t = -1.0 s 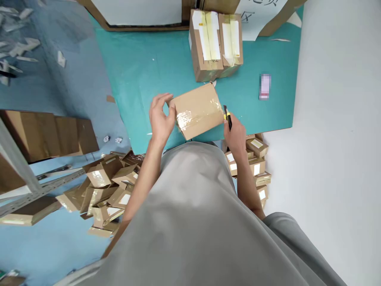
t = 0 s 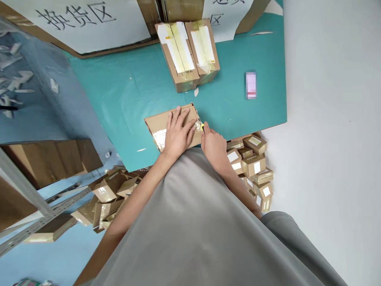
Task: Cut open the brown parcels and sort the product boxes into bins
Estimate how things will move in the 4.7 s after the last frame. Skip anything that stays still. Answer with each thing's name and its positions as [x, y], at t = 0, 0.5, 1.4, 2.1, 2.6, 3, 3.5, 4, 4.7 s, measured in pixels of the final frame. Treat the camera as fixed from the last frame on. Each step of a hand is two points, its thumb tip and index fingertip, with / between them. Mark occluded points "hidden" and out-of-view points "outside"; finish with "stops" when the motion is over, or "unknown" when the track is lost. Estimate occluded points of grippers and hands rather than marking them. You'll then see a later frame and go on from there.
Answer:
brown cardboard parcel with a white label: [173, 129] [174, 128] [174, 127] [173, 127] [177, 128] [164, 136] [157, 139] [181, 126] [185, 125]
yellow and black utility knife: [203, 127] [199, 143] [211, 139] [219, 130] [225, 127] [217, 120] [199, 141] stops
left hand: [198, 128]/[198, 119] [198, 128]/[198, 117] [197, 126]/[197, 120] [195, 126]/[195, 118] [189, 127]/[185, 115] [145, 138]/[121, 130] [115, 145]/[118, 143] [154, 125]/[157, 125] [175, 134]/[154, 118]
right hand: [204, 134]/[205, 120] [208, 147]/[209, 139] [207, 141]/[209, 127] [208, 138]/[206, 129] [216, 129]/[215, 121] [219, 122]/[223, 115] [187, 121]/[183, 126] [195, 124]/[205, 112] [213, 119]/[209, 119]

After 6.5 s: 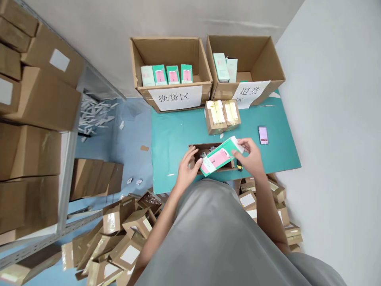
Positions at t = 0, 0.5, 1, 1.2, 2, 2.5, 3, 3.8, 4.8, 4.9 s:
green product box with a pink picture: [221, 156] [211, 141] [209, 139] [211, 137] [211, 139] [209, 139] [211, 139] [208, 143] [215, 146] [217, 138]
left hand: [201, 160]/[200, 151] [209, 164]/[203, 155] [210, 160]/[197, 151] [206, 160]/[200, 153] [206, 162]/[197, 156] [205, 160]/[195, 156] [201, 159]/[192, 154] [193, 157]/[196, 157] [199, 157]/[196, 151] [202, 157]/[195, 150]
right hand: [230, 151]/[237, 145] [218, 117]/[218, 119] [214, 123]/[220, 117] [224, 120]/[225, 116] [220, 123]/[223, 116] [217, 122]/[218, 114] [220, 122]/[221, 116] [222, 124]/[220, 123] [228, 147]/[235, 134] [237, 132]/[238, 121]

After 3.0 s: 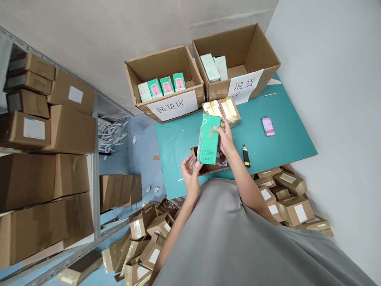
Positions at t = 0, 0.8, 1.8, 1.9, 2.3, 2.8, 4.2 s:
green product box with a pink picture: [209, 140] [207, 145] [214, 147] [215, 138] [197, 140] [208, 145] [233, 50]
left hand: [200, 162]/[192, 158] [194, 161]/[197, 160] [199, 160]/[196, 155] [201, 160]/[195, 153] [195, 135]/[184, 125] [201, 140]/[193, 130] [227, 57]/[227, 58]
right hand: [213, 123]/[215, 116] [214, 125]/[214, 123] [222, 146]/[227, 132] [228, 131]/[229, 119] [215, 136]/[207, 149] [226, 140]/[217, 146] [237, 62]/[234, 63]

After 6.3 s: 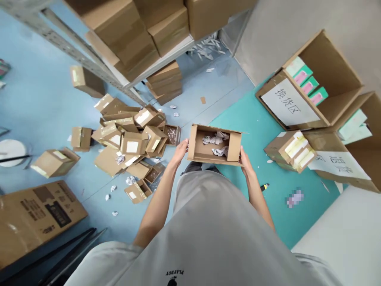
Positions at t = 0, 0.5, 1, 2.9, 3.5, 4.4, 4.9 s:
brown cardboard parcel with a white label: [215, 145] [248, 157] [253, 161] [255, 157] [252, 159] [255, 160] [255, 158]
left hand: [188, 138]/[193, 141] [227, 143]/[224, 147] [225, 155]/[226, 148] [227, 158]/[227, 148] [220, 158]/[224, 152] [235, 155]/[229, 150] unknown
right hand: [240, 144]/[232, 148] [265, 177]/[253, 173] [252, 183]/[249, 178] [240, 173]/[246, 173] [234, 180]/[237, 182] unknown

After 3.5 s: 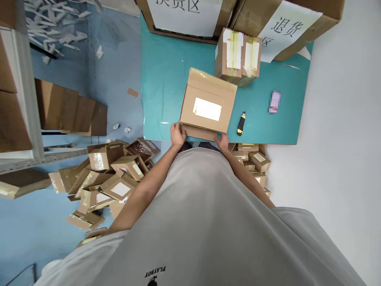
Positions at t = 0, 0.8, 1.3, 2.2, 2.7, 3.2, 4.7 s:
brown cardboard parcel with a white label: [208, 106] [205, 107] [202, 106] [171, 110] [67, 198] [55, 176] [55, 176]
left hand: [184, 132]/[182, 123] [189, 118]/[183, 117] unknown

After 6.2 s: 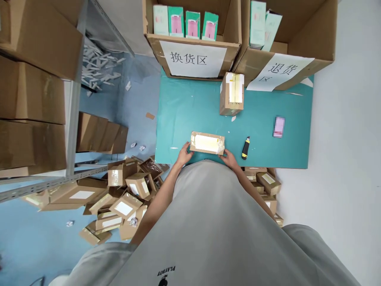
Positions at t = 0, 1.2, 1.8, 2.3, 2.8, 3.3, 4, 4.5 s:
small brown parcel with yellow tape and labels: [207, 144] [209, 139] [209, 137] [211, 132] [209, 136] [210, 136] [211, 136] [209, 139]
right hand: [218, 154]/[218, 150] [224, 143]/[223, 138] [220, 147]/[222, 140] [220, 143]/[220, 138] [218, 149]/[218, 146] [223, 139]/[221, 138] [219, 146]/[219, 143] [220, 148]/[217, 147]

